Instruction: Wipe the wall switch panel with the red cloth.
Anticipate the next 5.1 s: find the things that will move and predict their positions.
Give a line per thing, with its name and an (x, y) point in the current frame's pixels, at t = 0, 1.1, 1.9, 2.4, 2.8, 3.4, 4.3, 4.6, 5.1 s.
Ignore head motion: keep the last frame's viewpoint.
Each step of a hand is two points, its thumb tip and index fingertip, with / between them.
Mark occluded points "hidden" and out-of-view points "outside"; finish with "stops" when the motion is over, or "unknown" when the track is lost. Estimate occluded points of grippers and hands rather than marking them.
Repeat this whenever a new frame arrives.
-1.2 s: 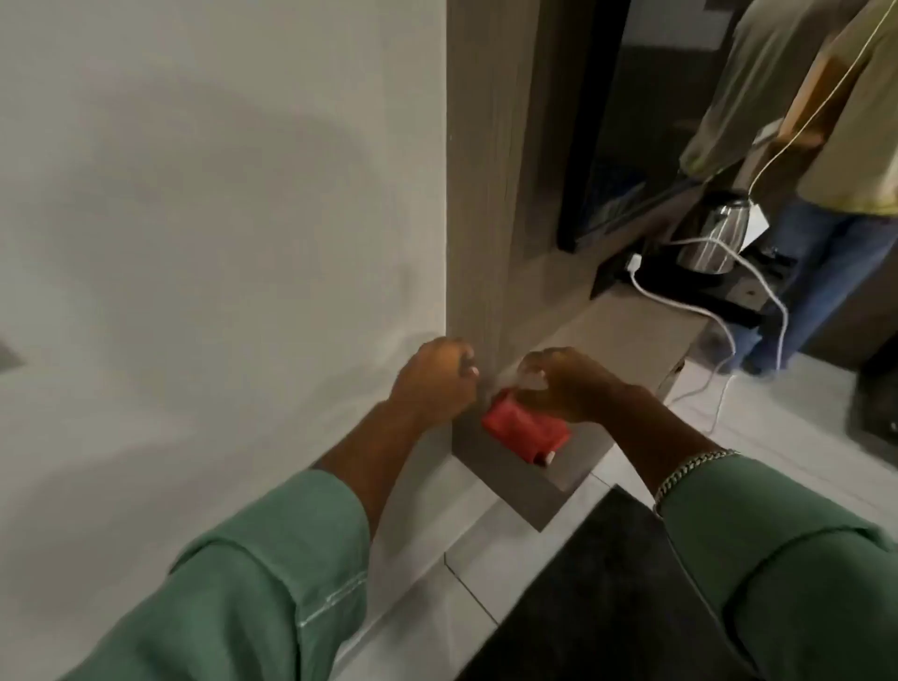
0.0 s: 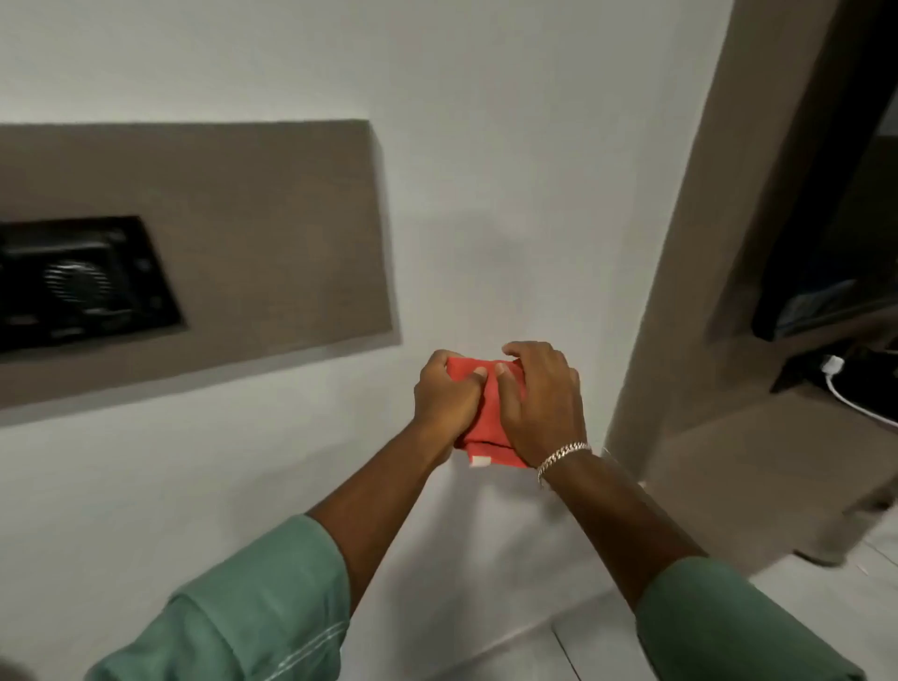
folded red cloth: (490, 410) outside outside outside outside (21, 307) (119, 355) outside outside
left hand: (482, 370)/(474, 365) outside outside outside outside outside outside outside outside
right hand: (506, 369)/(502, 358) outside/(35, 190) (73, 301)/(67, 223) (49, 289)/(48, 207) (47, 282)/(84, 211) (99, 303)/(133, 240) (188, 339)/(241, 299) outside (20, 328)/(41, 258)

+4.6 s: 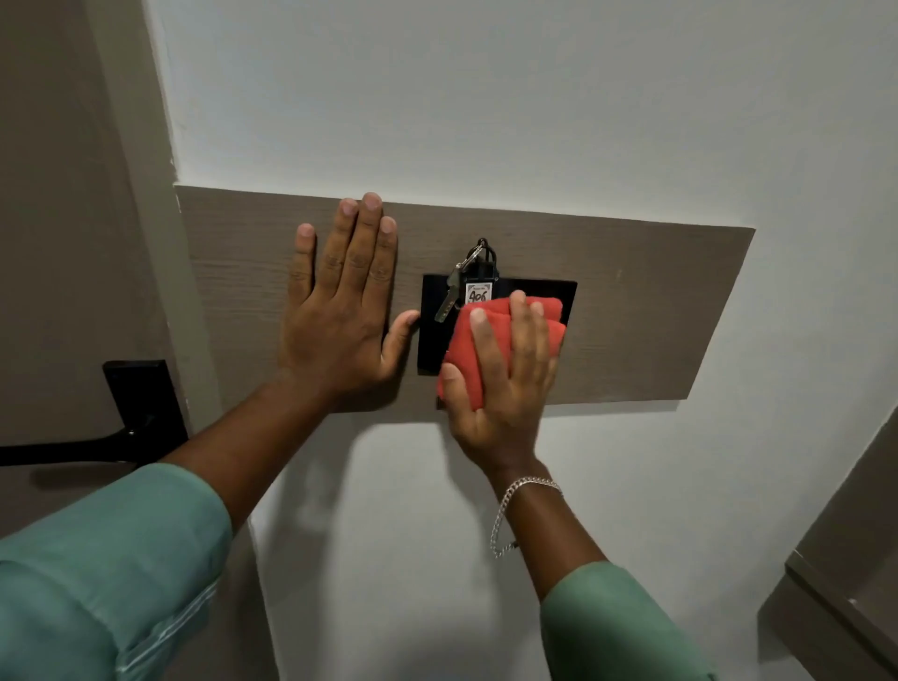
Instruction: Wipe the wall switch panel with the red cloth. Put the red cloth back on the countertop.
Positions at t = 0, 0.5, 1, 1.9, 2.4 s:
folded red cloth: (498, 347) (524, 344) (552, 332) (697, 429) (893, 579)
left hand: (411, 299)/(379, 213) (411, 301)/(379, 215) (405, 313)/(377, 225) (715, 419)/(708, 426) (887, 554)/(879, 566)
right hand: (453, 361)/(482, 310) (484, 348)/(513, 298) (513, 339)/(525, 292) (691, 436)/(719, 367) (893, 559)/outside

